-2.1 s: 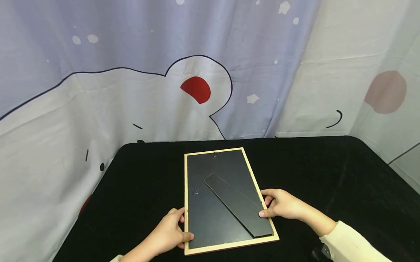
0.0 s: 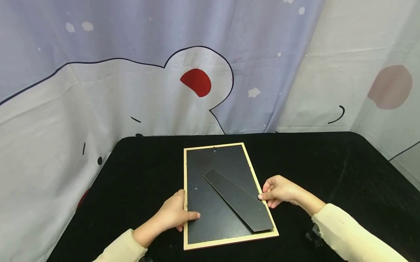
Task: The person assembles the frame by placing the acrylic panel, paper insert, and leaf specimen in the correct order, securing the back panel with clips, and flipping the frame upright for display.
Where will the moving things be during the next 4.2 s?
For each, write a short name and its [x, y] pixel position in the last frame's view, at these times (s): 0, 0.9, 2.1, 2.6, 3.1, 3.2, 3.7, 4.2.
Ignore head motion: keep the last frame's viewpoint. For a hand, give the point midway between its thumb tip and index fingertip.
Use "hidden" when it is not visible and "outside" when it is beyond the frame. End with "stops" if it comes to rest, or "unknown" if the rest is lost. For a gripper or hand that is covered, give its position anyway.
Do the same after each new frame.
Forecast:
left hand: [192, 204] [192, 204] [187, 201] stops

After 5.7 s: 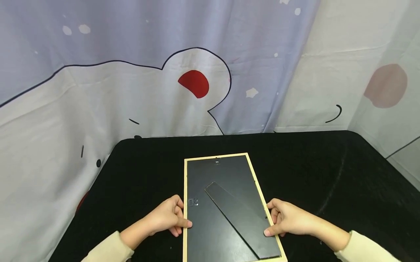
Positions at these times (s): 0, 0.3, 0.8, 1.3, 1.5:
left hand: [187, 214] [186, 193] [185, 178] stops
right hand: [261, 219] [259, 204] [253, 181] stops

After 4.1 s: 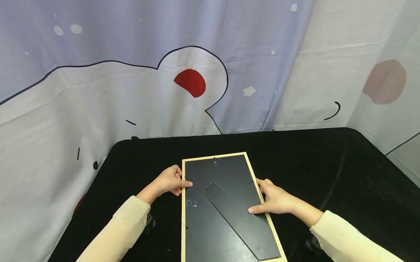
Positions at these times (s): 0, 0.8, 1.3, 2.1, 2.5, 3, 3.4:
left hand: [185, 180] [183, 176] [184, 175] [185, 175] [185, 176] [184, 176] [190, 189]

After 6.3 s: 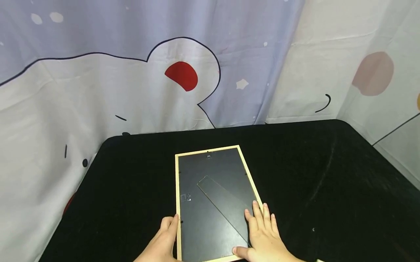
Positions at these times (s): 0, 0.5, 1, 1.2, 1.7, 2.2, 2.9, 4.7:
left hand: [183, 236] [180, 233] [179, 220] [177, 219] [177, 219] [176, 218] [177, 219] [181, 225]
right hand: [237, 228] [237, 219] [228, 188] [224, 172] [210, 158] [206, 159] [205, 161] [210, 153]

